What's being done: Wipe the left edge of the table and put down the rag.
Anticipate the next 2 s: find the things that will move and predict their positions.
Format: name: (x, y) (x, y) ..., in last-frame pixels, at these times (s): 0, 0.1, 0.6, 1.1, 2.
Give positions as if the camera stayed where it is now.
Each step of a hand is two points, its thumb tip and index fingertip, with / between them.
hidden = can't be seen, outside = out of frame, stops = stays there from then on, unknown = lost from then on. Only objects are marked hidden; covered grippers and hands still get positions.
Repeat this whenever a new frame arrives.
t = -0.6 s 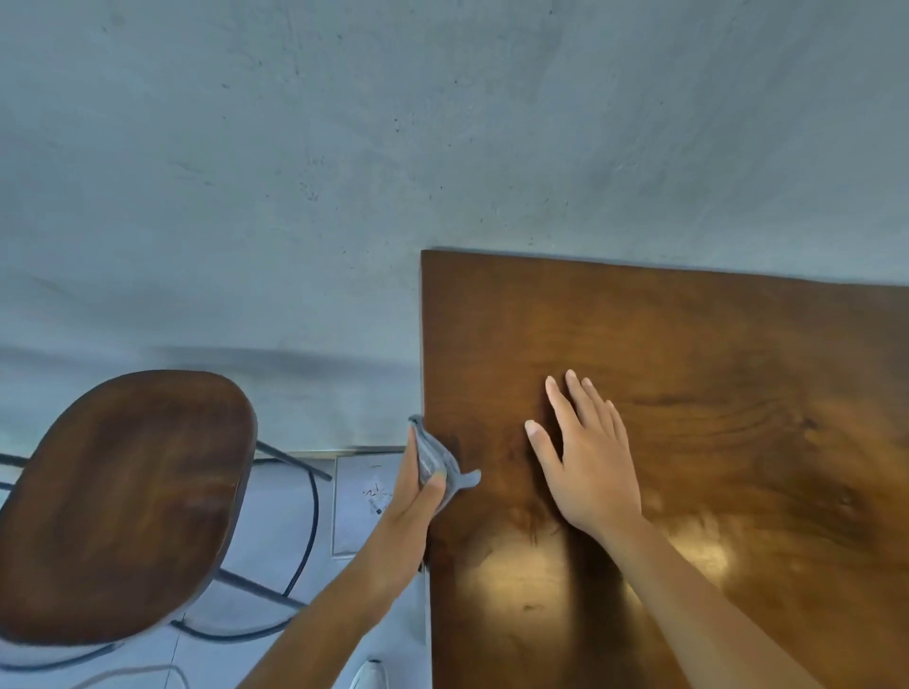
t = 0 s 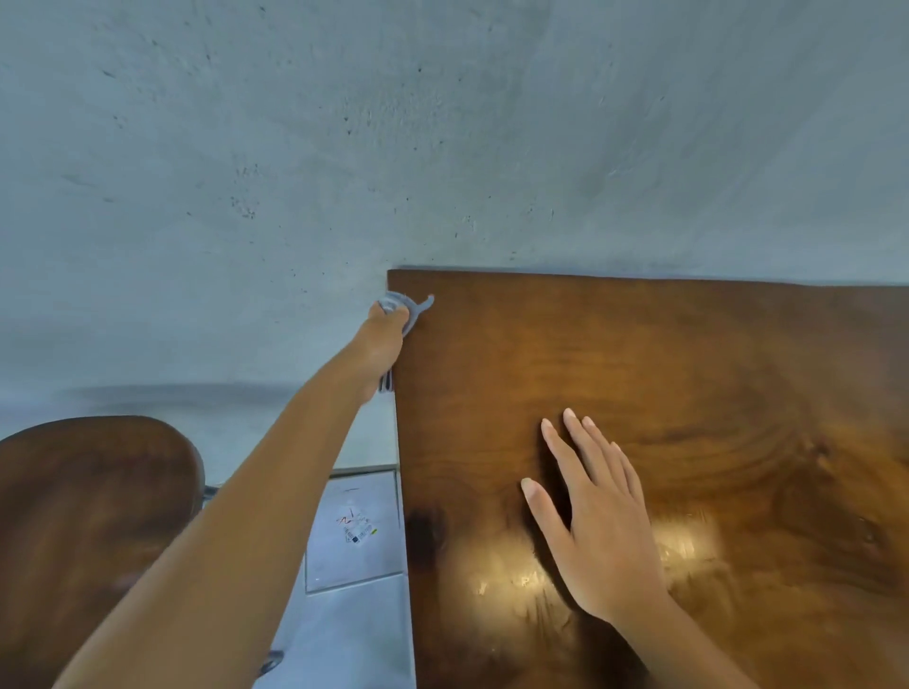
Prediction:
gray striped rag: (403, 311) (400, 294) (405, 300) (407, 444) (474, 317)
left hand: (402, 312)/(425, 336) (404, 297)/(427, 300) (395, 301)/(398, 289) (422, 454)/(407, 463) (482, 299)/(471, 284)

